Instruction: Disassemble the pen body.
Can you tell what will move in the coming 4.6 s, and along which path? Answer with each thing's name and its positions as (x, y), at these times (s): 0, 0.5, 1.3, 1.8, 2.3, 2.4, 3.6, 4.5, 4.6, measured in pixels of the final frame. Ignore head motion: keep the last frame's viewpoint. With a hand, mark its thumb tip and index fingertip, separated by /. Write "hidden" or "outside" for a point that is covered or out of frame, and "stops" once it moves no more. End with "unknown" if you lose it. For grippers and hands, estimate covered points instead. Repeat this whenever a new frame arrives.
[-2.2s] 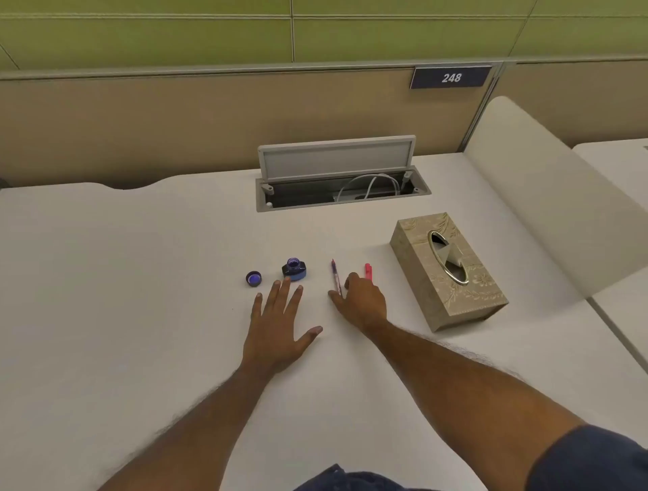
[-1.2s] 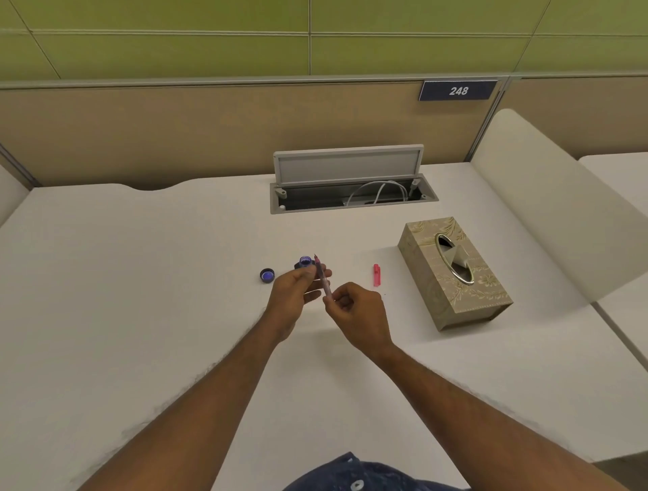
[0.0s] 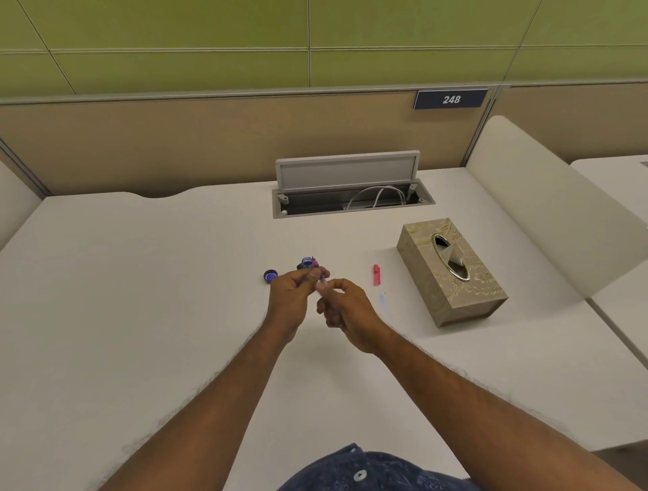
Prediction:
silver pen barrel: (324, 286) (325, 285) (327, 286) (325, 284) (327, 288) (327, 288) (355, 283) (347, 264) (348, 264)
left hand: (316, 271)/(327, 272) (315, 269)/(325, 272) (315, 265)/(324, 266) (313, 267)/(321, 268) (310, 264)/(317, 265) (310, 264)/(318, 265) (296, 261)/(305, 262) (299, 268)/(307, 269) (299, 267)/(307, 268)
right hand: (320, 282)/(318, 292) (322, 283)/(315, 288) (319, 282)/(321, 281) (320, 278)/(315, 281) (317, 288)/(323, 279) (321, 285)/(319, 279) (351, 282)/(348, 290) (346, 265)/(353, 273) (346, 265)/(354, 274)

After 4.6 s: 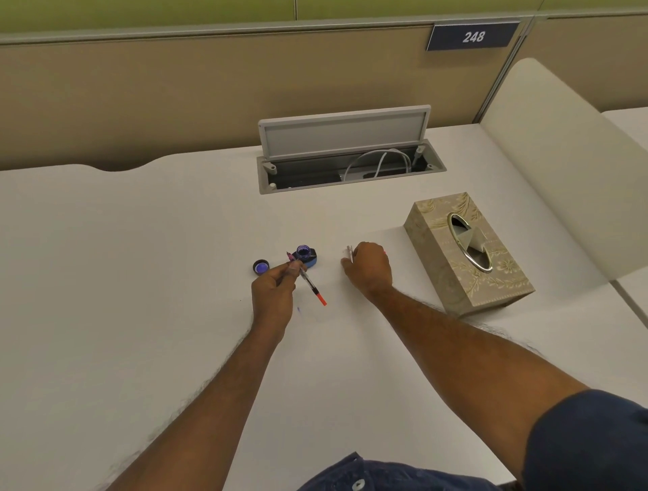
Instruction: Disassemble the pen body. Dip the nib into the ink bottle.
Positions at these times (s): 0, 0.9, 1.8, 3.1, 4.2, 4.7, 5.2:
pen nib section with red-tipped converter: (307, 278) (308, 272) (328, 242) (306, 233) (302, 239) stops
left hand: (294, 263)/(303, 263) (297, 261)/(307, 262) (305, 246)/(301, 226) (303, 243)/(302, 239) (300, 248)/(300, 246) stops
right hand: (348, 252)/(356, 260) (325, 291)/(326, 287) (343, 244)/(342, 244) (307, 221)/(300, 216) (299, 222)/(306, 216) (300, 219)/(306, 214) (298, 214)/(306, 215)

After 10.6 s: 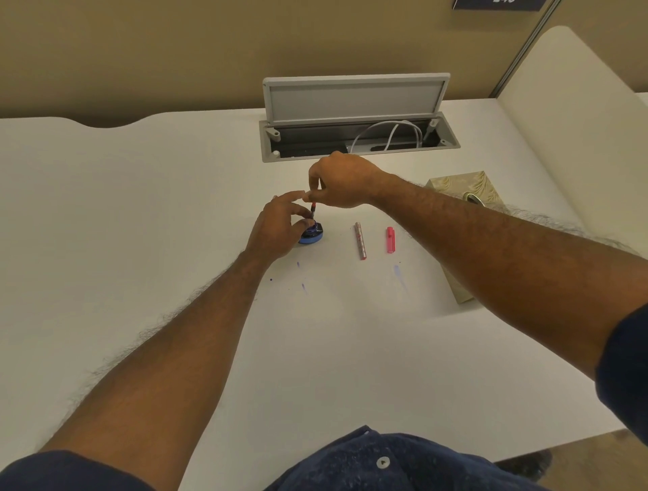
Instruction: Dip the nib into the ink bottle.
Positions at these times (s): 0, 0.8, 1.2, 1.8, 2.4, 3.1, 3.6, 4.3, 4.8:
pen nib section with red-tipped converter: (313, 212) (314, 211) (315, 211) (313, 211) (315, 210) (316, 211) (325, 211) (337, 209) (342, 208)
left hand: (309, 219)/(308, 216) (310, 219)/(307, 209) (311, 219)/(307, 207) (309, 219)/(308, 215) (310, 219)/(310, 216) (312, 219)/(311, 211) (291, 228)/(294, 202) (286, 237)/(287, 205) (297, 230)/(282, 204)
right hand: (307, 191)/(313, 186) (310, 194)/(315, 187) (315, 190)/(320, 189) (314, 191)/(314, 188) (316, 189)/(319, 186) (316, 208)/(318, 204) (331, 205)/(332, 203) (348, 205)/(344, 205) (354, 206)/(348, 209)

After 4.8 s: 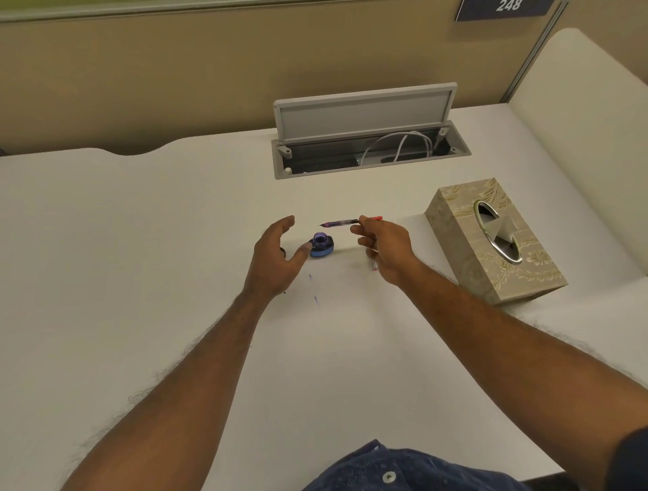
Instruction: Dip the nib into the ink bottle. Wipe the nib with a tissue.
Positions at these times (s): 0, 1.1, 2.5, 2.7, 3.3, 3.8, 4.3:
pen nib section with red-tipped converter: (350, 222) (368, 239) (395, 253) (388, 252) (388, 254) (391, 252) (393, 256)
beige patterned tissue box: (494, 243) (494, 243) (494, 243) (494, 243) (496, 250) (499, 258) (498, 259)
left hand: (307, 245)/(293, 220) (372, 242)/(372, 239) (395, 248)/(390, 245) (389, 248)/(383, 244) (389, 250)/(386, 246) (393, 248)/(385, 244) (393, 252)/(389, 247)
right hand: (363, 219)/(356, 222) (381, 251)/(362, 247) (506, 228)/(495, 214) (514, 224)/(498, 218) (523, 226)/(506, 220) (510, 226)/(506, 219) (506, 234)/(506, 232)

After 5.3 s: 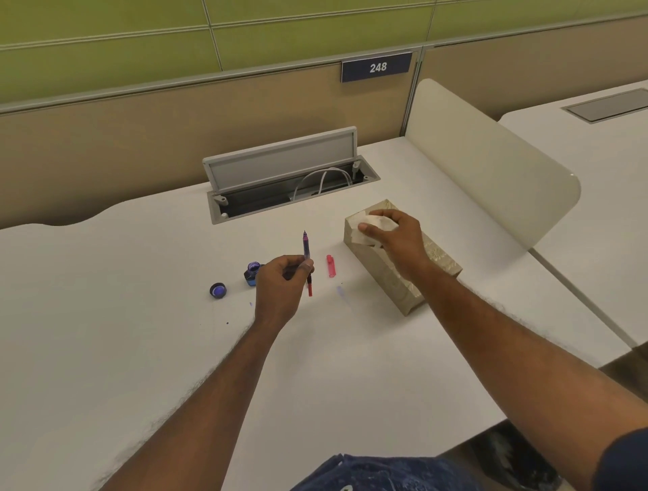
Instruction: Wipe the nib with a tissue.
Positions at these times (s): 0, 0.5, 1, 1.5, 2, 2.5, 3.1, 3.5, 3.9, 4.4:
pen nib section with red-tipped converter: (308, 263) (291, 284) (278, 294) (274, 295) (282, 299) (281, 300) (282, 297) stops
white tissue: (369, 227) (310, 266) (286, 267) (285, 266) (277, 267) (284, 248) (282, 261) (292, 254) (286, 259) (281, 263)
left hand: (306, 260)/(304, 258) (288, 280)/(287, 276) (275, 289)/(281, 291) (272, 290)/(277, 292) (282, 293)/(281, 293) (278, 296)/(278, 294) (277, 291)/(280, 290) (280, 291)/(284, 289) (280, 288)/(283, 287) (280, 285)/(283, 283)
right hand: (361, 227)/(369, 218) (307, 260)/(311, 251) (293, 259)/(287, 252) (314, 258)/(286, 255) (284, 265)/(277, 257) (294, 251)/(289, 244) (297, 259)/(284, 255) (304, 256)/(292, 253) (299, 258)/(287, 254) (293, 256)/(288, 250)

